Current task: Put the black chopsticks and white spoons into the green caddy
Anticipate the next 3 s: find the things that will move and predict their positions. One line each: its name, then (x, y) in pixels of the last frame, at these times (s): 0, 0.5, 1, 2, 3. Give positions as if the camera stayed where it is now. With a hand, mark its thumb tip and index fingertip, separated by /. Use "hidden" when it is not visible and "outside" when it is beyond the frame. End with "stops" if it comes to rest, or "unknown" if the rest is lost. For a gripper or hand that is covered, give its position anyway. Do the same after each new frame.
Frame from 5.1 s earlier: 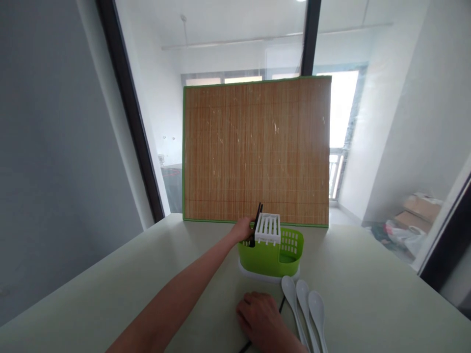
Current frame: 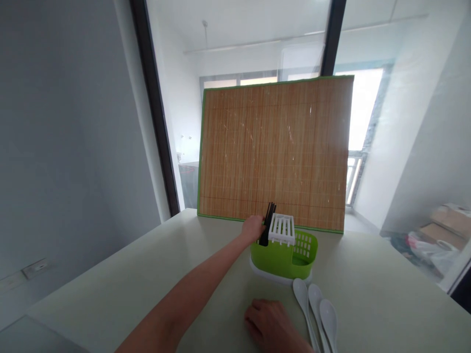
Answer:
white plastic spoon: (305, 309) (305, 309) (307, 316) (301, 307) (272, 283)
left hand: (264, 227)/(264, 223) (254, 235)/(256, 227) (252, 269)/(255, 266) (258, 275)/(262, 275) (265, 279)/(270, 272)
right hand: (251, 321)/(251, 326) (254, 317)/(253, 322) (299, 277)/(300, 285) (293, 277)/(289, 269) (281, 283)/(275, 276)

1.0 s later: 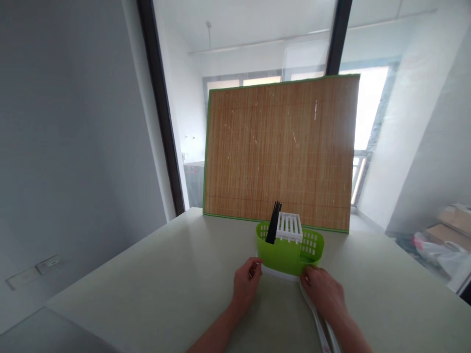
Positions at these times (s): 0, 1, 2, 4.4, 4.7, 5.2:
white plastic spoon: (314, 311) (308, 302) (280, 278) (262, 229) stops
white plastic spoon: (327, 311) (327, 311) (327, 311) (327, 311) (329, 308) (286, 262)
left hand: (259, 265)/(262, 263) (265, 271)/(269, 271) (273, 274)/(277, 268) (309, 292)/(310, 285) (307, 281)/(306, 280) (289, 255)/(289, 252)
right hand: (305, 274)/(306, 281) (300, 273)/(295, 266) (288, 278)/(282, 272) (262, 317)/(257, 305) (265, 315)/(257, 305) (262, 319)/(264, 323)

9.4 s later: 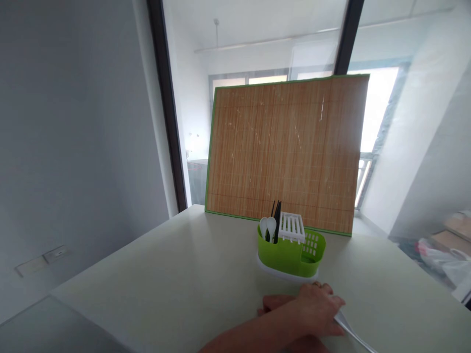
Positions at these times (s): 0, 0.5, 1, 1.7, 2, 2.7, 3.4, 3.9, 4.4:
white plastic spoon: hidden (350, 315) (286, 277) (269, 275) (266, 279) (258, 214) (272, 229) (266, 228) (266, 228)

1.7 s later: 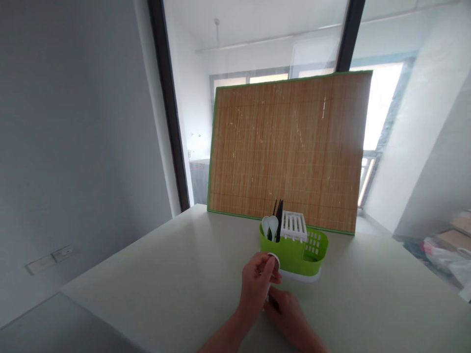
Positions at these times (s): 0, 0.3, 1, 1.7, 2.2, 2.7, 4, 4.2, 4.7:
green plastic caddy: (293, 251) (293, 251) (293, 251) (293, 251) (293, 251) (293, 251) (292, 250) (292, 250) (328, 251)
white plastic spoon: (271, 273) (269, 276) (260, 212) (274, 227) (268, 226) stops
left hand: (273, 259)/(276, 264) (267, 260)/(263, 260) (248, 204)/(249, 201) (271, 221)/(272, 217) (272, 230)/(273, 222) (270, 279)/(265, 288) stops
right hand: (265, 301)/(267, 306) (267, 296)/(269, 304) (267, 302)/(262, 296) (267, 303)/(262, 304) (267, 303)/(262, 306) (268, 303)/(265, 308) (274, 251)/(271, 239) (277, 249)/(274, 241) (318, 252)/(317, 246)

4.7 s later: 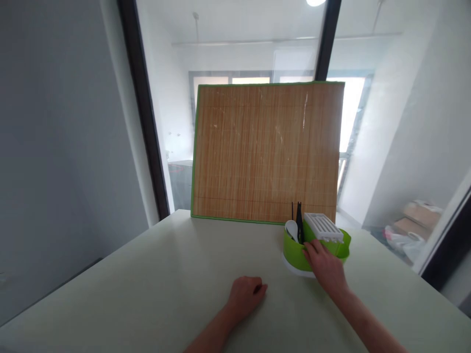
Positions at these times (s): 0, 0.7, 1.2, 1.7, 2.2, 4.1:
green plastic caddy: (316, 249) (358, 239) stops
left hand: (264, 286)/(259, 294) (265, 283)/(258, 293) (265, 283)/(257, 294) (265, 283)/(257, 293) (265, 282)/(256, 293) (346, 244)/(348, 234)
right hand: (308, 251)/(306, 245) (357, 238)/(353, 235) (301, 283)/(305, 290) (297, 289)/(302, 295) (297, 290)/(301, 295) unknown

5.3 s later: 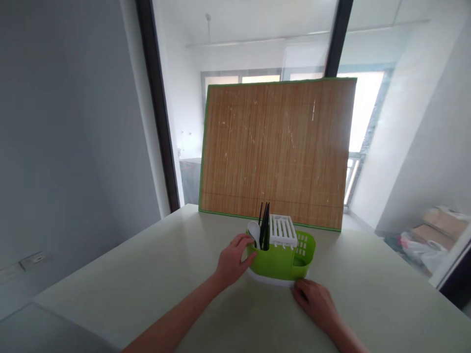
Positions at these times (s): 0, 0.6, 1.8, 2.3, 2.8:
white plastic spoon: (255, 233) (261, 234) (203, 235) (160, 275) (177, 279)
left hand: (253, 251)/(253, 243) (265, 237)/(264, 225) (213, 214)/(210, 212) (187, 244)/(184, 239) (222, 228)/(218, 222)

